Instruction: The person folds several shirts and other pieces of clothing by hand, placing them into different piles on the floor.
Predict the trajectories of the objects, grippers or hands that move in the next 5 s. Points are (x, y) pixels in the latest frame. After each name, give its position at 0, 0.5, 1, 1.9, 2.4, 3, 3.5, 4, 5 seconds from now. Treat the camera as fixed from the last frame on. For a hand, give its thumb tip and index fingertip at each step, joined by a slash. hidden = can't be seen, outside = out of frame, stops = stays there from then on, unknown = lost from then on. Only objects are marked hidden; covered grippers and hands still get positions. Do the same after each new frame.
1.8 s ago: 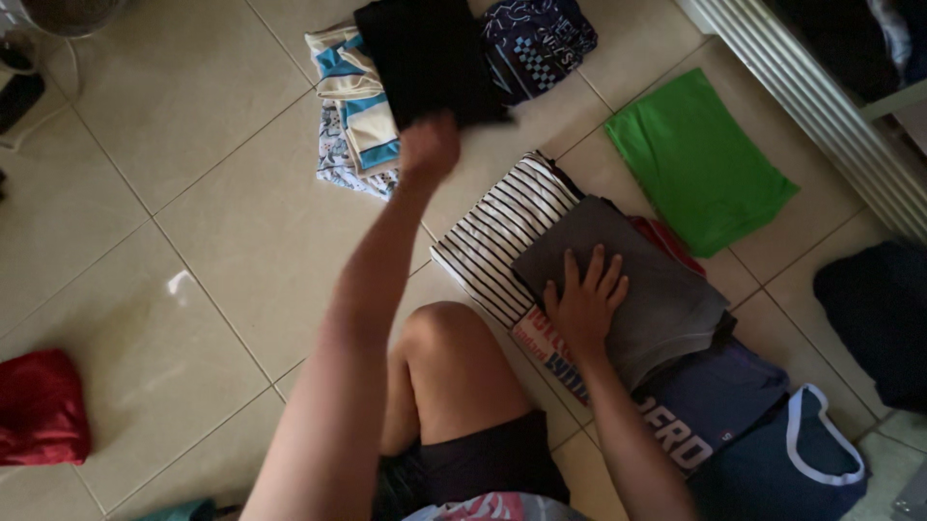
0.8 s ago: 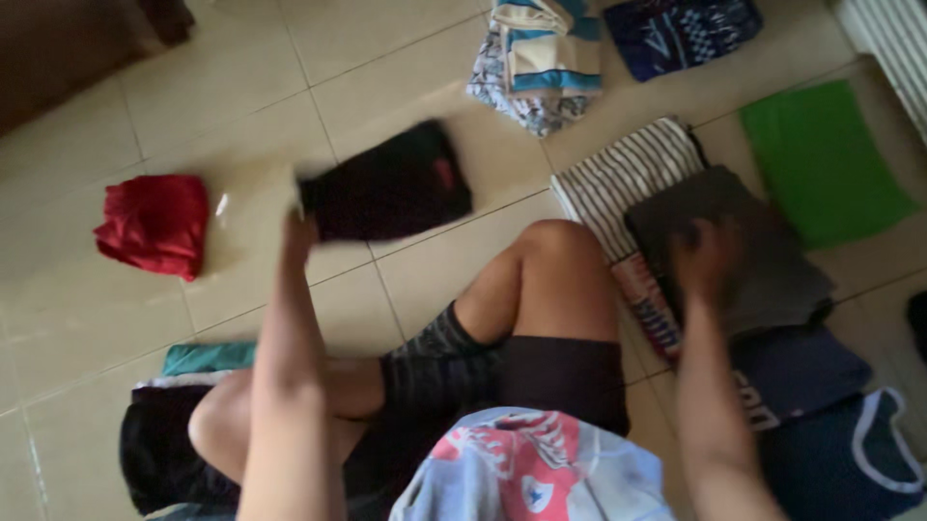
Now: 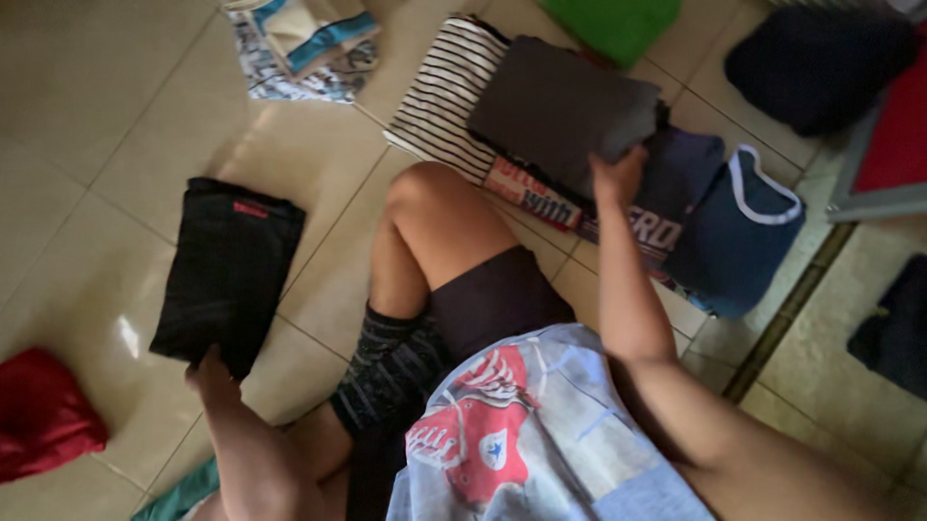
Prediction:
black folded garment with red logo: (227, 275) (229, 275) (231, 273) (238, 280) (229, 230) (309, 80) (604, 84) (585, 122) (596, 125)
gray folded shirt: (565, 116) (559, 104) (562, 111) (576, 107) (850, 196) (752, 205) (759, 218) stops
left hand: (214, 336)/(192, 347) (222, 338)/(194, 350) (230, 341)/(207, 344) (210, 345)/(211, 331) (203, 267)/(197, 248) (265, 146)/(268, 113) (493, 50)/(511, 3) (491, 142)/(483, 104) (498, 151)/(505, 117)
right hand: (593, 155)/(630, 148) (551, 163)/(568, 125) (594, 156)/(612, 158) (628, 121)/(656, 92) (907, 206)/outside (768, 211)/(771, 196) (695, 147)/(699, 110) (632, 169)/(645, 162) (653, 170)/(662, 168)

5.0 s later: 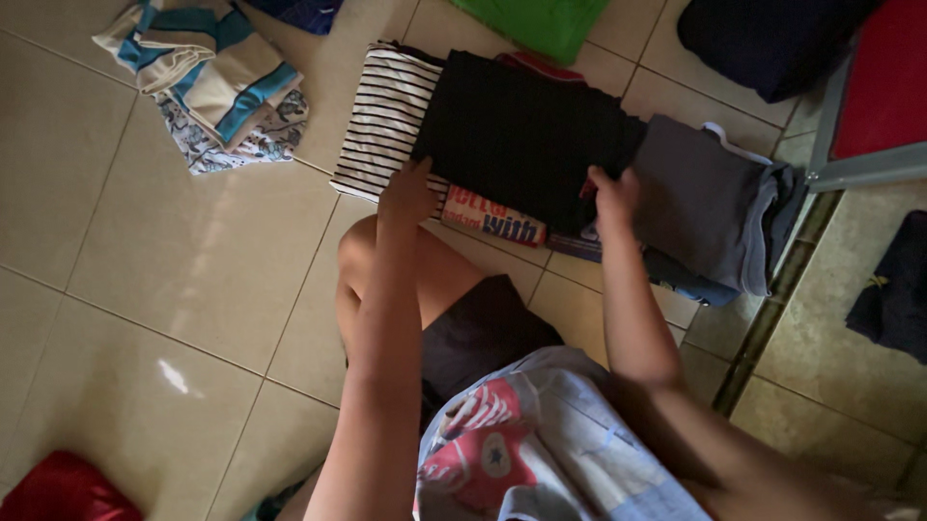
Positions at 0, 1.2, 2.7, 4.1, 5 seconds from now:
gray folded shirt: (707, 203) (709, 203) (583, 129) (517, 125) (514, 121)
left hand: (428, 193)/(427, 155) (433, 194)/(423, 174) (516, 96)/(535, 41) (428, 144)/(407, 128) (435, 144)/(407, 129)
right hand: (592, 168)/(601, 162) (627, 151)/(632, 141) (707, 168)/(671, 133) (601, 98)/(628, 71) (595, 89)/(621, 80)

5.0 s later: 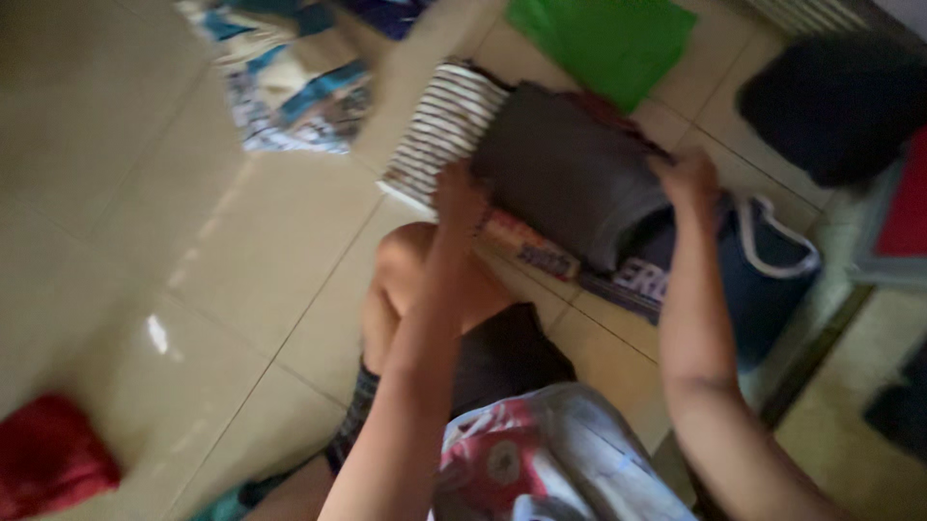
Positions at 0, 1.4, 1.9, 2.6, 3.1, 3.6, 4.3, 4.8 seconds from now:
gray folded shirt: (568, 174) (543, 191) stops
teal and cream striped shirt: (282, 58) (252, 45) (227, 151) (180, 353) (248, 358) (252, 371) (246, 372) (227, 378)
left hand: (488, 179)/(465, 158) (325, 280)/(299, 257) (328, 278)/(318, 267) (218, 404)/(242, 382) (267, 408)/(233, 420) (236, 384)/(207, 372) (246, 377)/(225, 364) (241, 379)/(224, 365)
right hand: (651, 162)/(677, 160) (297, 45)/(275, 31) unknown

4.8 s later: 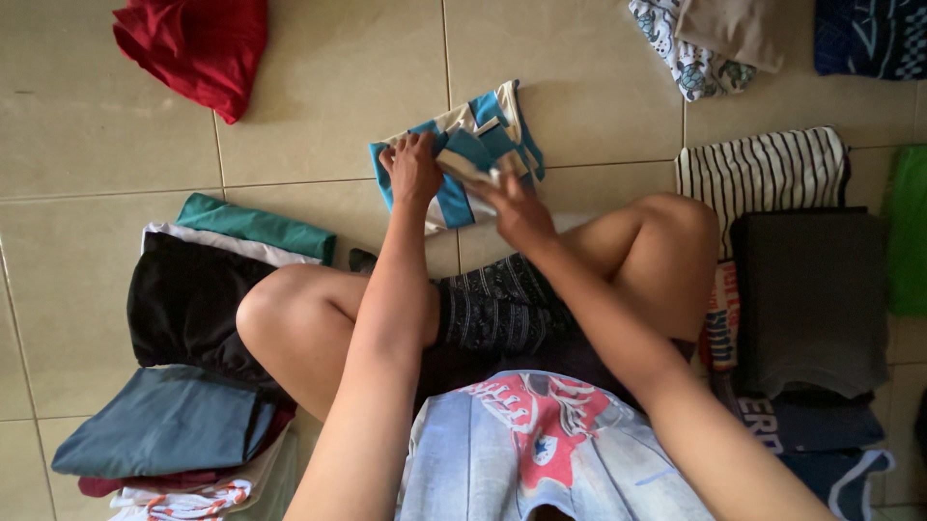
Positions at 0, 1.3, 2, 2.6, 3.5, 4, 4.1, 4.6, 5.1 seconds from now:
gray folded shirt: (808, 304) (808, 304) (808, 304) (808, 304) (821, 289) (808, 291) (801, 286) (805, 291) (813, 291)
left hand: (429, 162)/(431, 137) (389, 187)/(389, 180) (419, 174)/(418, 174) (419, 185)/(394, 170) (427, 191)/(382, 175) (424, 192)/(374, 181) stops
right hand: (510, 204)/(467, 182) (537, 154)/(550, 131) (749, 293)/(817, 270) (793, 331)/(829, 341) (829, 348)/(815, 342) (801, 342)/(799, 362) (786, 334)/(791, 364) (793, 339)/(778, 351) (805, 347)/(787, 363)

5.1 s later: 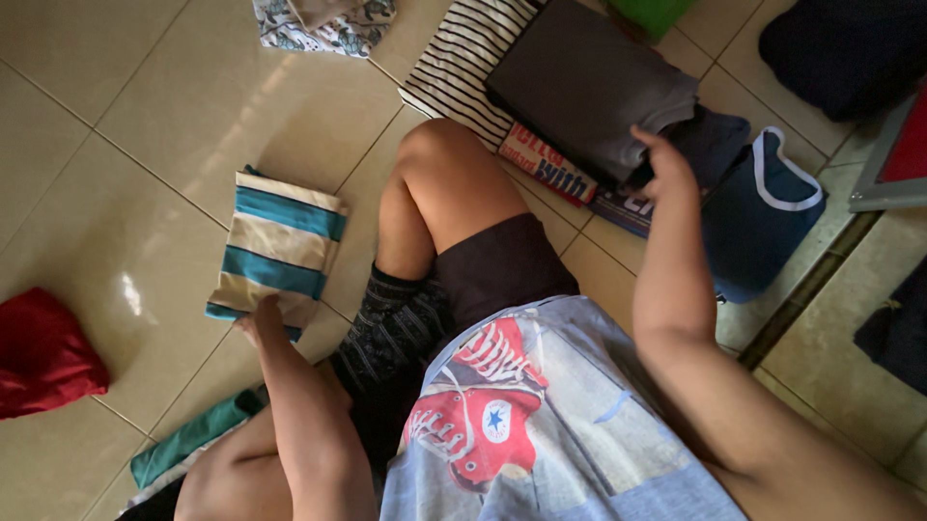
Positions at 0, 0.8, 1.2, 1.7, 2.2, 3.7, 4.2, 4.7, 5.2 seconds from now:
gray folded shirt: (591, 87) (592, 85) (623, 22) outside (150, 86) (131, 104) stops
teal and cream striped shirt: (278, 252) (276, 247) (278, 244) (294, 239) (307, 240) (501, 17) (515, 67) stops
left hand: (275, 292)/(238, 319) (265, 290)/(247, 297) (266, 286)/(250, 294) (277, 290)/(266, 298) (282, 297)/(267, 308) (437, 99)/(428, 79) (467, 129)/(449, 129) (448, 111)/(429, 124) (435, 112)/(426, 119)
right hand: (634, 128)/(651, 147) (643, 134)/(665, 114) (684, 11)/outside outside (270, 34)/(273, 25) outside (587, 16)/(586, 4) (584, 17)/(582, 1) outside

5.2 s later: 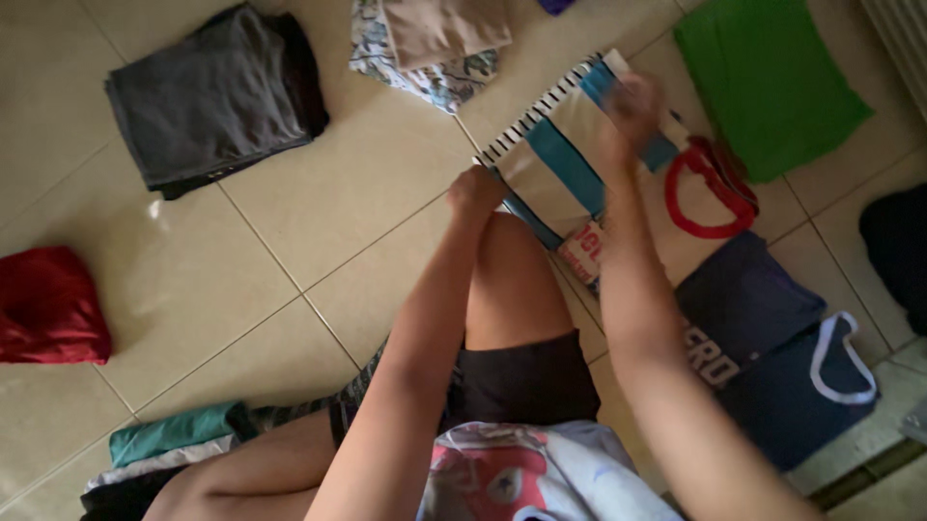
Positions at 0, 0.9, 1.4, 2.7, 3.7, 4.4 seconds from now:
teal and cream striped shirt: (577, 149) (598, 151) stops
beige folded shirt: (446, 29) outside (396, 21) (695, 223) (693, 236) (693, 236)
white patterned garment: (420, 72) (420, 72) (420, 72) (420, 72) (444, 39) (369, 238)
left hand: (495, 175)/(483, 178) (424, 97)/(441, 102) (393, 40)/(392, 9) (637, 276)/(633, 275) (484, 134)/(467, 94) (370, 298)/(353, 288)
right hand: (616, 88)/(622, 84) outside (463, 84)/(428, 86) (796, 192)/(786, 181) (483, 261)/(489, 241) (440, 212)/(436, 202)

